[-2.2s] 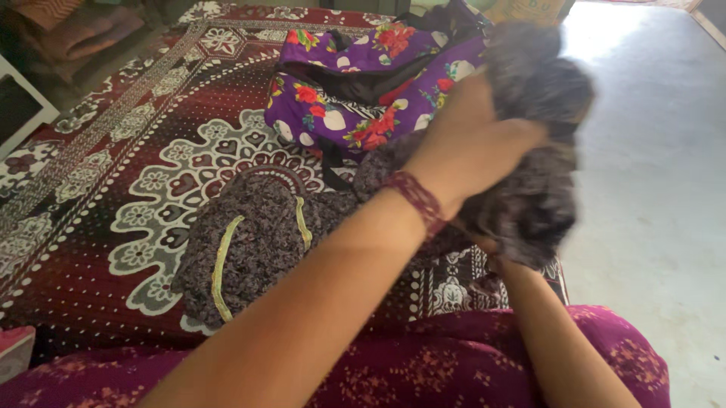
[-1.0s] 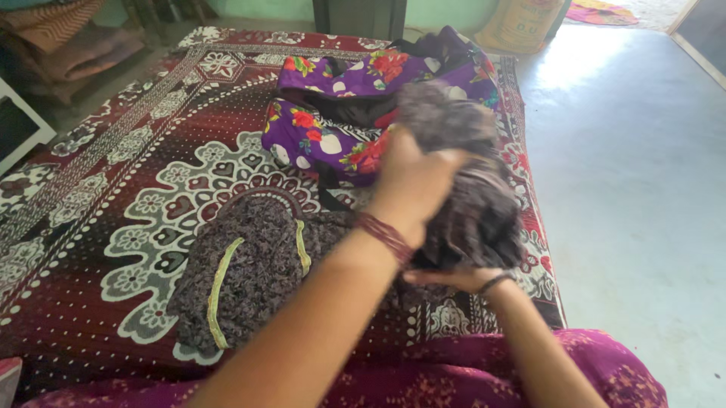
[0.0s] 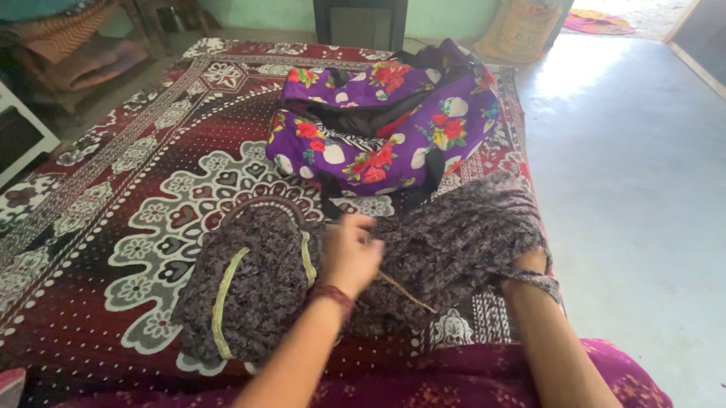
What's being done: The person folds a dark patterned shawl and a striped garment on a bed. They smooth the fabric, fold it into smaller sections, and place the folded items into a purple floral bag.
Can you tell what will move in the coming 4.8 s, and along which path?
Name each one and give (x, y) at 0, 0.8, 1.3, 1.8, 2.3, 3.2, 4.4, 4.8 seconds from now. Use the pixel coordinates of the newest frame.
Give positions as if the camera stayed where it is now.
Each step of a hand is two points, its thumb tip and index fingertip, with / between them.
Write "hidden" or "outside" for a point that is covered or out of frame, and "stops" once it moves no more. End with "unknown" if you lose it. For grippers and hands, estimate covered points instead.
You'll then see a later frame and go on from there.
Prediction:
dark patterned shawl with yellow trim: (391, 258) (301, 275) (294, 284) (310, 280) (288, 290) (284, 295) (302, 265) (247, 182)
purple floral bag: (383, 122) (383, 122) (383, 122) (383, 122) (383, 122) (383, 122) (381, 136) (401, 135)
left hand: (374, 246)/(366, 228) (318, 254)/(299, 247) (342, 262)/(320, 231) (347, 267)/(349, 254) (277, 259)/(284, 252) (281, 273)/(274, 248) (291, 259)/(286, 244) (210, 189)/(229, 171)
right hand: (492, 251)/(504, 231) (341, 284)/(327, 237) (383, 260)/(410, 253) (365, 237)/(376, 224) (293, 237)/(293, 228) (294, 265)/(294, 231) (368, 213)/(366, 205) (375, 231)/(382, 235)

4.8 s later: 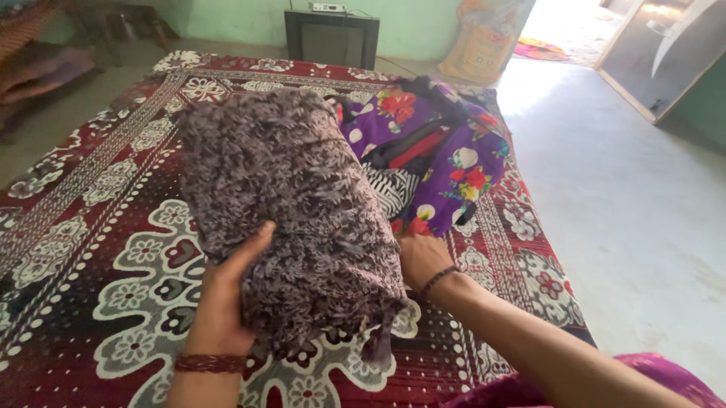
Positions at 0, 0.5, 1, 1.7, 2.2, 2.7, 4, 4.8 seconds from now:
dark patterned shawl with yellow trim: (297, 221) (231, 212) (350, 209) hidden (299, 117) (466, 246) (338, 228) (291, 247)
purple floral bag: (422, 161) (448, 338) (394, 319) (375, 300) (392, 298) (294, 259) (374, 293) (374, 293)
black and white striped garment: (389, 190) (389, 190) (389, 190) (389, 190) (389, 190) (389, 190) (389, 190) (304, 308)
left hand: (265, 232)/(270, 208) (239, 236)/(207, 180) (333, 258)/(273, 204) (338, 259)/(328, 211) (310, 210)/(248, 169) (432, 299)/(403, 244) (302, 340)/(287, 252) (360, 356)/(354, 323)
right hand: (397, 259)/(404, 262) outside (394, 304)/(403, 299) (416, 312)/(418, 308) (353, 233)/(371, 264) (384, 83)/(371, 101) (371, 306)/(348, 215) (374, 312)/(360, 219)

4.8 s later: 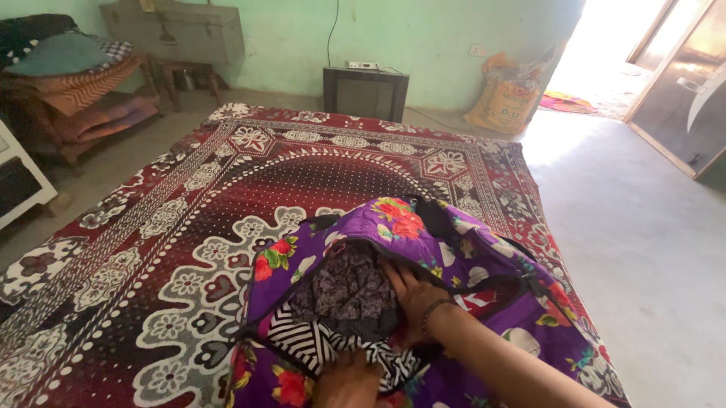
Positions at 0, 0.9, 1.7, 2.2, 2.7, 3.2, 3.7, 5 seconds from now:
black and white striped garment: (335, 346) (359, 322) (600, 237) (555, 244) outside outside outside (551, 340)
left hand: (388, 399)/(382, 364) (342, 262)/(335, 258) (424, 232)/(398, 155) (286, 55)/(279, 60) (567, 123)/(506, 94) (488, 22)/(450, 1) (603, 138)/(550, 71) outside
right hand: (402, 354)/(390, 260) (374, 274)/(366, 268) (660, 37)/(610, 62) (698, 125)/(697, 111) (674, 78)/(610, 61) (724, 134)/(673, 57) outside outside

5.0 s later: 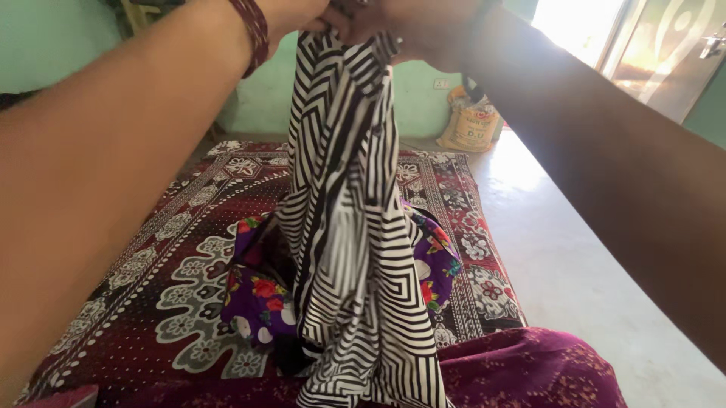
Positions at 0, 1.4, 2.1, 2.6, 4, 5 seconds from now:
purple floral bag: (335, 283) (335, 283) (335, 283) (335, 283) (335, 283) (338, 236)
black and white striped garment: (354, 221) (368, 127) (331, 116) (304, 202) (310, 276) (330, 292)
left hand: outside/(352, 8) (238, 102)/(197, 65) (307, 170)/(288, 138) (303, 147)/(298, 134) (287, 291)/(283, 289) (316, 246)/(311, 242)
right hand: (362, 29)/(354, 21) (411, 114)/(409, 114) (368, 89)/(361, 68) (357, 210)/(357, 152) (326, 276)/(306, 242) (327, 301)/(319, 301)

